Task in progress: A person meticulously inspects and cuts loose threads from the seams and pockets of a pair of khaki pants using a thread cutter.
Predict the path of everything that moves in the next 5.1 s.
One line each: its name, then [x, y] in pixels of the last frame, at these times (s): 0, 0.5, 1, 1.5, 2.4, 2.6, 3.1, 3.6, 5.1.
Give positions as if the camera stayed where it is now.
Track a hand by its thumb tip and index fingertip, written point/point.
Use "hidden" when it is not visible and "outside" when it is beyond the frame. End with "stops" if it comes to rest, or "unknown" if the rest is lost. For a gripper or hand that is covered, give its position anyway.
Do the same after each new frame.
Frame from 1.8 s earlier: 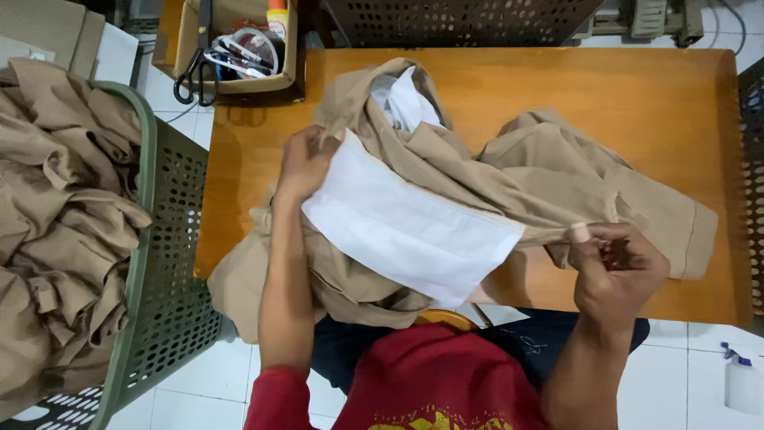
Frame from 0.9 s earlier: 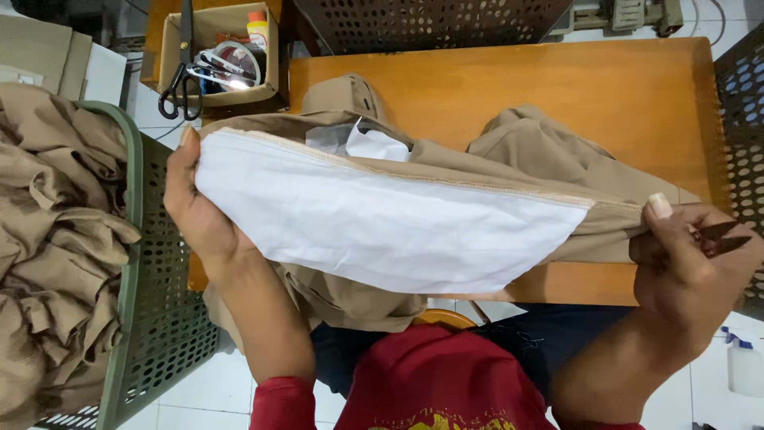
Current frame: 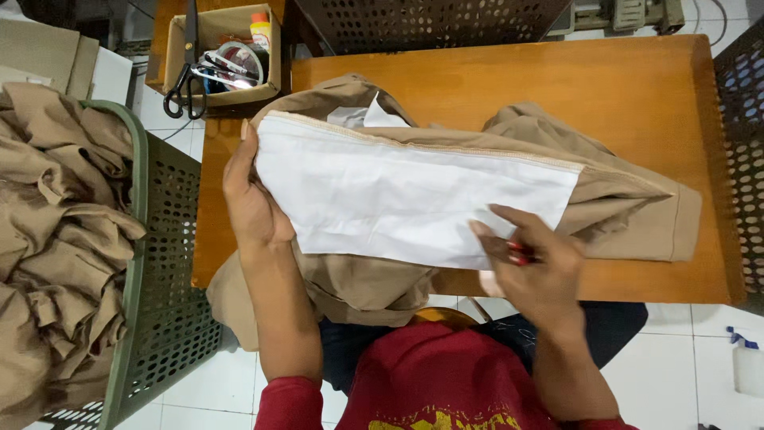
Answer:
khaki pants with white pocket lining: [430, 203] [422, 202] [425, 200] [418, 199] [415, 208] [415, 208] [418, 210] [428, 207] [425, 203]
red-handled thread cutter: [516, 251] [477, 231] [474, 219] [514, 317] [580, 203] [585, 203] [583, 208] [599, 223] [564, 267]
left hand: [255, 124]/[269, 131] [247, 126]/[264, 133] [246, 138]/[259, 144] [239, 135]/[252, 141] [266, 161]/[275, 146] [276, 167]/[274, 176] [295, 179]/[285, 178] [350, 177]/[340, 165] [429, 253]/[428, 257]
right hand: [480, 228]/[489, 215] [471, 208]/[470, 203] [467, 207]/[465, 199] [504, 323]/[493, 325] [534, 183]/[557, 173] [545, 188]/[563, 171] [552, 204]/[570, 189] [569, 207]/[580, 210] [522, 257]/[532, 251]

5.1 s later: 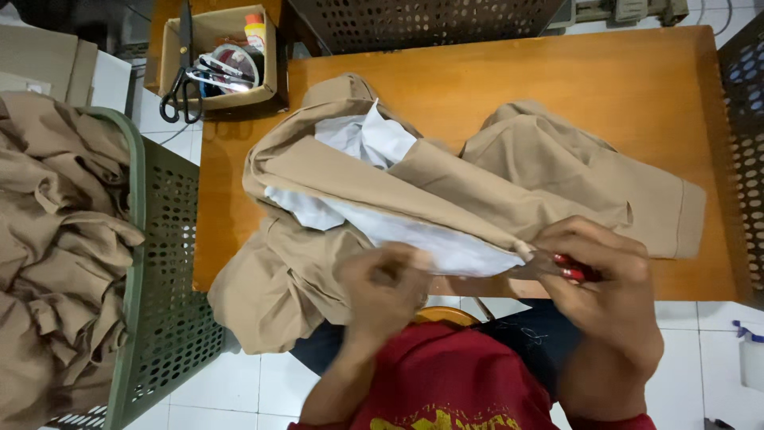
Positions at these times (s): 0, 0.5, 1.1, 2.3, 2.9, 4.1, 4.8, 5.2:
khaki pants with white pocket lining: [424, 203] [431, 203] [426, 202] [414, 205] [414, 205] [426, 200] [444, 194] [451, 214]
red-handled thread cutter: [566, 269] [562, 271] [566, 291] [518, 269] [539, 97] hidden [595, 113] [631, 167]
left hand: [428, 255]/[427, 259] [482, 251]/[487, 266] [408, 209]/[409, 228] [377, 182]/[377, 212] [342, 167]/[292, 124] [316, 127]/[315, 144] [461, 256]/[488, 94] [481, 181]/[438, 189]
right hand: [523, 258]/[534, 252] [524, 252]/[534, 265] [527, 272]/[540, 274] [470, 249]/[490, 225] [522, 94]/[523, 80] [730, 98]/[711, 125] [527, 110]/[527, 119] [591, 120]/[594, 111]

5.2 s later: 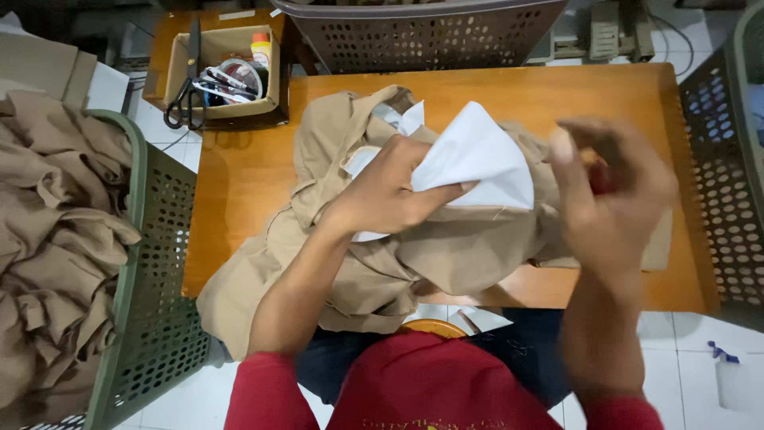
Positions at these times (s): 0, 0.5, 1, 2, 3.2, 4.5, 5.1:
khaki pants with white pocket lining: [442, 215] [446, 212] [433, 204] [430, 209] [426, 216] [429, 214] [432, 204]
red-handled thread cutter: [597, 174] [524, 269] [515, 265] [540, 286] hidden hidden [572, 269]
left hand: [468, 185]/[430, 191] [449, 185]/[456, 184] [467, 226]/[457, 204] [467, 228]/[448, 216] [474, 241]/[446, 224] [464, 246]/[447, 218] [472, 211]/[456, 199]
right hand: [562, 134]/[564, 126] [457, 243]/[493, 214] [475, 226]/[481, 226] [526, 271]/[540, 244] [509, 262]/[514, 251] [496, 243]/[499, 243] [530, 265]/[561, 213]

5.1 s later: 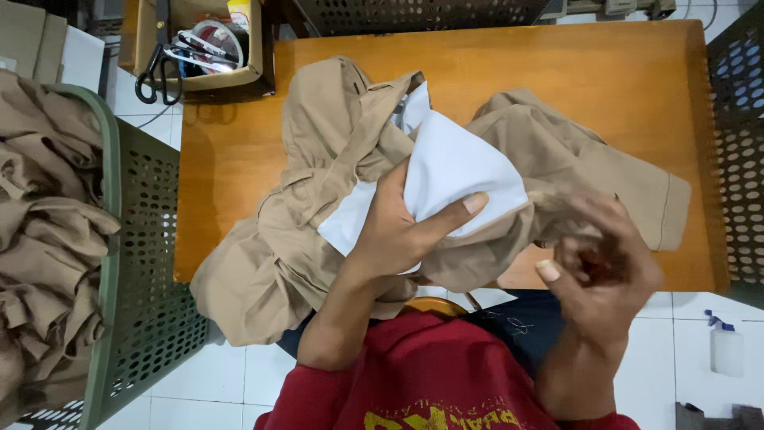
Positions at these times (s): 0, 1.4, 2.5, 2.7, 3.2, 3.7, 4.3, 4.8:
red-handled thread cutter: [587, 263] [598, 238] [517, 262] [498, 263] [513, 234] [531, 245] [557, 276] [538, 269]
left hand: [478, 200]/[460, 184] [422, 195]/[403, 150] [443, 194]/[421, 158] [446, 186]/[421, 141] [450, 225]/[399, 202] [450, 223]/[459, 231] [433, 242]/[451, 241] [436, 246]/[458, 239]
right hand: [540, 257]/[577, 199] [560, 206]/[573, 224] [513, 246]/[487, 223] [493, 236]/[473, 236] [515, 240]/[488, 227] [487, 224]/[490, 232] [546, 281]/[549, 239] [510, 252]/[538, 238]

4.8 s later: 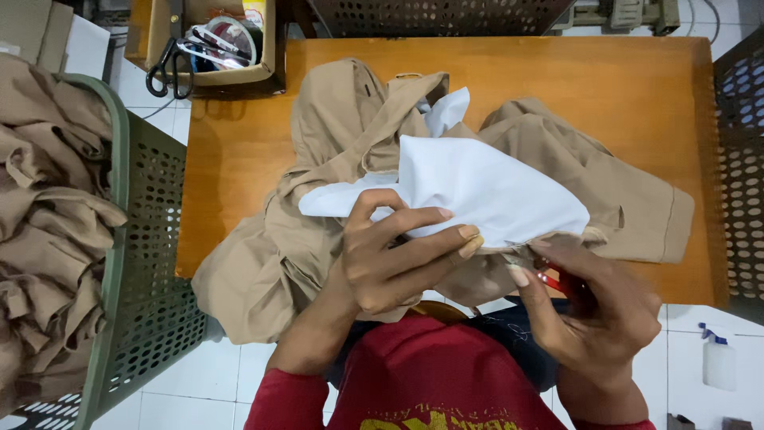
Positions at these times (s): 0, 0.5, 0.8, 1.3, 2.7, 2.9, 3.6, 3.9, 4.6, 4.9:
red-handled thread cutter: [549, 278] [540, 276] [536, 273] [535, 271] [513, 283] [525, 289] [505, 336] [547, 301] [507, 284] [508, 281]
left hand: [452, 252]/[473, 245] [449, 256]/[477, 246] [456, 252]/[477, 244] [447, 248]/[476, 241] [448, 255]/[468, 241] [457, 258]/[472, 246] [455, 237]/[464, 239] [451, 243]/[463, 241] [446, 266]/[474, 243] [447, 262]/[475, 245]
right hand: [521, 260]/[550, 247] [514, 258]/[539, 258] [512, 255]/[538, 259] [509, 254]/[535, 251] [495, 244]/[494, 233] [511, 259]/[488, 244] [489, 333]/[482, 343] [536, 318]/[536, 266] [494, 261]/[515, 254] [499, 255]/[514, 256]

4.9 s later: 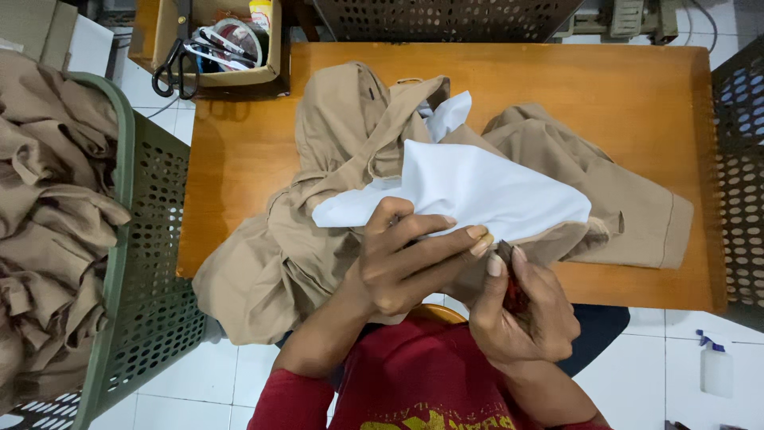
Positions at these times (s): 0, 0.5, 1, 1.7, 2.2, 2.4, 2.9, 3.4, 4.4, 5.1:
khaki pants with white pocket lining: [439, 196] [439, 194] [440, 199] [439, 208] [433, 187] [437, 184] [457, 200] [443, 197] [434, 204] [431, 202]
red-handled thread cutter: [512, 282] [539, 267] [592, 239] [524, 214] [561, 165] [575, 145] [573, 144] [621, 136] [528, 183] [534, 270]
left hand: [454, 261]/[481, 244] [445, 253]/[476, 236] [362, 185]/[381, 175] [407, 171]/[376, 195] [465, 207]/[469, 200] [477, 211]/[459, 207] [446, 180]/[447, 172] [428, 212]/[416, 212] [425, 237]/[423, 252] [418, 233]/[386, 250]
right hand: [503, 256]/[519, 257] [480, 258]/[538, 202] [597, 245]/[562, 203] [493, 196]/[498, 199] [501, 149]/[517, 179] [515, 138]/[533, 160] [525, 152]/[551, 178] [562, 112]/[577, 164] [478, 159]/[531, 204] [497, 251]/[470, 232]

